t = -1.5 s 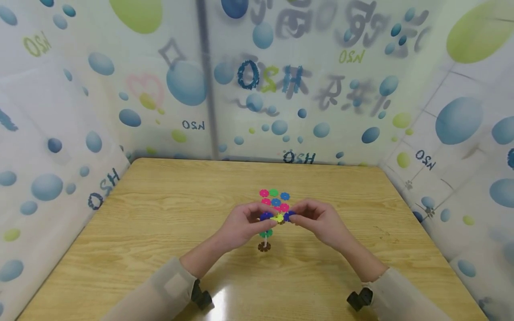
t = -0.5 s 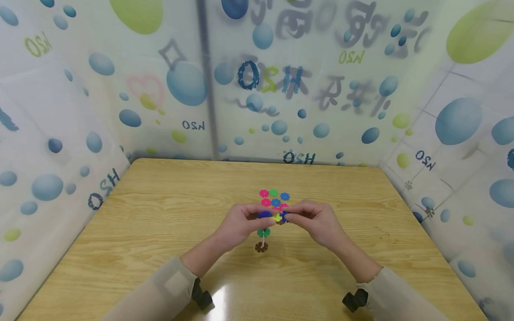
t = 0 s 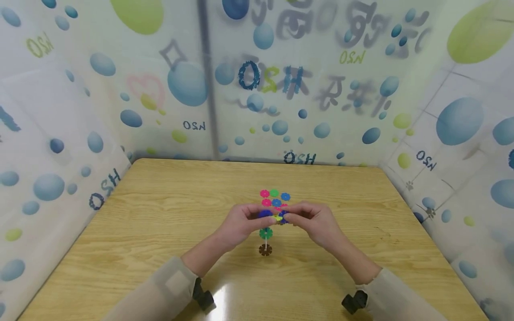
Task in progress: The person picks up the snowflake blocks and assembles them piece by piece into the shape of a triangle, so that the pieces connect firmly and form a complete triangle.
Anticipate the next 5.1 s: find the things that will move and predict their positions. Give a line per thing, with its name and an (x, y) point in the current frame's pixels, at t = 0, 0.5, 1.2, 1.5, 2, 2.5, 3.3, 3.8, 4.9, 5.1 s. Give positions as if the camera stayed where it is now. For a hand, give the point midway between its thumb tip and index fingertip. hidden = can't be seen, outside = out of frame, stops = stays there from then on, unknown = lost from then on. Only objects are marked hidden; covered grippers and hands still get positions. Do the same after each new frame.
multicolored snowflake block assembly: (266, 215) (262, 214) (252, 211) (251, 211) (254, 211) stops
dark blue snowflake block: (284, 216) (281, 215) (271, 212) (270, 212) (272, 213) stops

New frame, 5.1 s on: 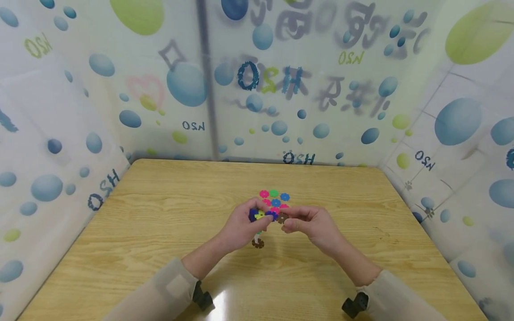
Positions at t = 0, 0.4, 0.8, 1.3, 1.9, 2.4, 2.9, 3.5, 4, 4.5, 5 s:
pink snowflake block: (284, 207) (284, 207) (284, 207) (284, 207) (284, 207) (284, 207) (284, 207) (284, 209) (292, 215) stops
right hand: (279, 217) (277, 216) (277, 215) (279, 214) (279, 216) (287, 206) (284, 206) (281, 208) (290, 213) stops

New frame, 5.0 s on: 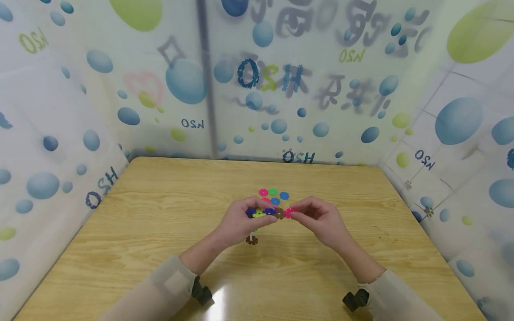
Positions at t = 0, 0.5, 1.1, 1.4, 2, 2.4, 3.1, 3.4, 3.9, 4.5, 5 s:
pink snowflake block: hidden hidden hidden hidden hidden hidden (278, 214) (287, 215) (296, 209) (293, 211) (292, 213)
right hand: (288, 213) (287, 214) (284, 212) (286, 208) (280, 207) (273, 208) (273, 214) (282, 215) (294, 209) (294, 215) (294, 218)

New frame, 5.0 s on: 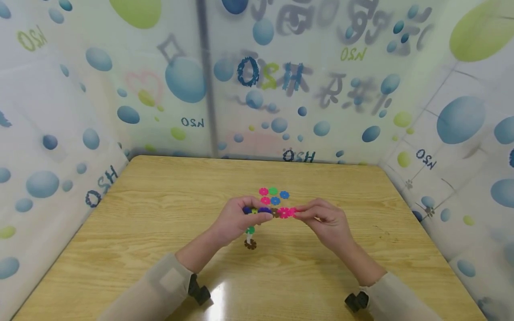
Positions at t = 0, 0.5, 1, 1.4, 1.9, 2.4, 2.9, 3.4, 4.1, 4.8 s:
multicolored snowflake block assembly: (247, 210) (247, 209) (247, 206) (245, 201) (245, 197) (247, 196) (258, 176) (259, 175) (247, 170) (253, 173)
dark blue snowflake block: (265, 210) (265, 208) (264, 205) (262, 197) (262, 190) (266, 189) (276, 171) (279, 172) (267, 168) (273, 172)
brown snowflake block: (275, 212) (274, 210) (274, 206) (272, 197) (270, 190) (276, 186) (286, 170) (288, 172) (277, 168) (283, 173)
pink snowflake block: (284, 212) (283, 211) (284, 206) (282, 196) (281, 187) (286, 184) (295, 170) (297, 173) (286, 168) (292, 174)
pink snowflake block: (292, 212) (291, 210) (295, 206) (293, 193) (292, 183) (297, 181) (306, 169) (308, 174) (295, 168) (302, 176)
left hand: (266, 213) (265, 212) (264, 208) (261, 200) (259, 190) (251, 183) (265, 204) (265, 205) (254, 202) (256, 207)
right hand: (294, 218) (292, 216) (289, 207) (282, 209) (263, 235) (266, 227) (271, 213) (268, 211) (285, 198) (281, 199)

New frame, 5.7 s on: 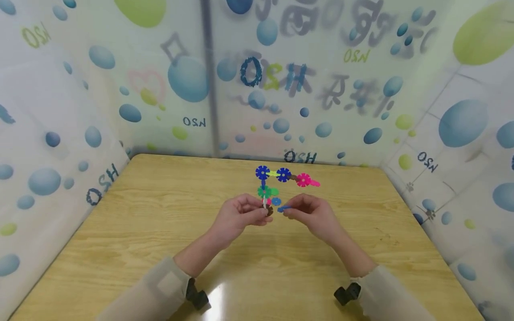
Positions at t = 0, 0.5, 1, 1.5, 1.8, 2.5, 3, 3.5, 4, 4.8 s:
multicolored snowflake block assembly: (263, 173) (267, 169) (266, 170) (265, 169) (264, 168) (256, 163) (256, 163) (259, 164) (262, 166) (263, 173)
dark blue snowflake block: (284, 175) (287, 172) (285, 172) (285, 170) (283, 169) (276, 164) (277, 164) (279, 166) (283, 168) (285, 175)
brown snowflake block: (294, 177) (297, 175) (295, 174) (294, 173) (293, 171) (286, 166) (286, 166) (289, 168) (293, 172) (295, 177)
pink snowflake block: (303, 180) (305, 178) (304, 177) (303, 176) (302, 174) (294, 168) (295, 169) (298, 170) (301, 175) (304, 179)
pink snowflake block: (314, 183) (315, 182) (315, 180) (314, 179) (312, 178) (304, 171) (305, 173) (308, 174) (312, 179) (315, 181)
light blue snowflake block: (284, 209) (281, 210) (280, 211) (278, 210) (278, 208) (270, 203) (270, 202) (272, 204) (274, 207) (279, 211)
light blue snowflake block: (276, 202) (276, 202) (276, 202) (276, 202) (276, 202) (276, 202) (276, 202) (276, 202) (281, 204) (292, 210)
left hand: (261, 209) (263, 208) (264, 210) (264, 208) (262, 207) (255, 201) (255, 201) (257, 202) (258, 205) (261, 210)
right hand: (282, 210) (279, 211) (279, 213) (277, 212) (276, 209) (281, 199) (277, 199) (273, 201) (277, 204) (288, 210)

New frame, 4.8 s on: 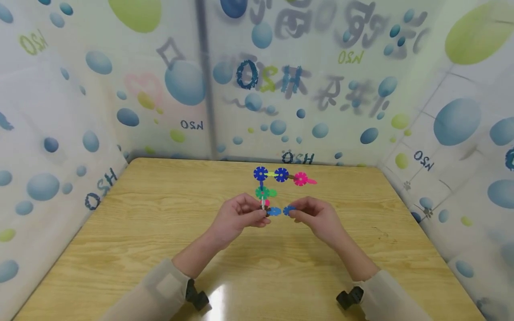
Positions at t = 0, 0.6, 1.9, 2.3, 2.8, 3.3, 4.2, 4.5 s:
multicolored snowflake block assembly: (260, 174) (261, 175) (259, 176) (258, 171) (247, 167) (244, 165) (249, 166) (250, 165)
dark blue snowflake block: (282, 176) (281, 176) (279, 177) (278, 171) (268, 168) (265, 165) (270, 167) (270, 166)
brown snowflake block: (292, 177) (291, 178) (289, 179) (288, 174) (278, 169) (275, 166) (279, 168) (280, 167)
pink snowflake block: (300, 179) (300, 180) (298, 181) (298, 177) (287, 171) (284, 168) (288, 170) (289, 169)
pink snowflake block: (312, 181) (311, 183) (309, 184) (308, 179) (298, 174) (294, 171) (299, 173) (299, 172)
light blue snowflake block: (275, 211) (273, 212) (273, 212) (271, 207) (263, 203) (261, 202) (265, 202) (266, 202)
light blue snowflake block: (288, 210) (285, 211) (281, 210) (280, 206) (272, 201) (270, 200) (274, 201) (275, 201)
left hand: (259, 211) (259, 210) (260, 214) (257, 208) (248, 204) (246, 202) (249, 202) (250, 202)
right hand: (286, 211) (283, 212) (278, 208) (276, 204) (276, 203) (274, 201) (270, 191) (272, 194)

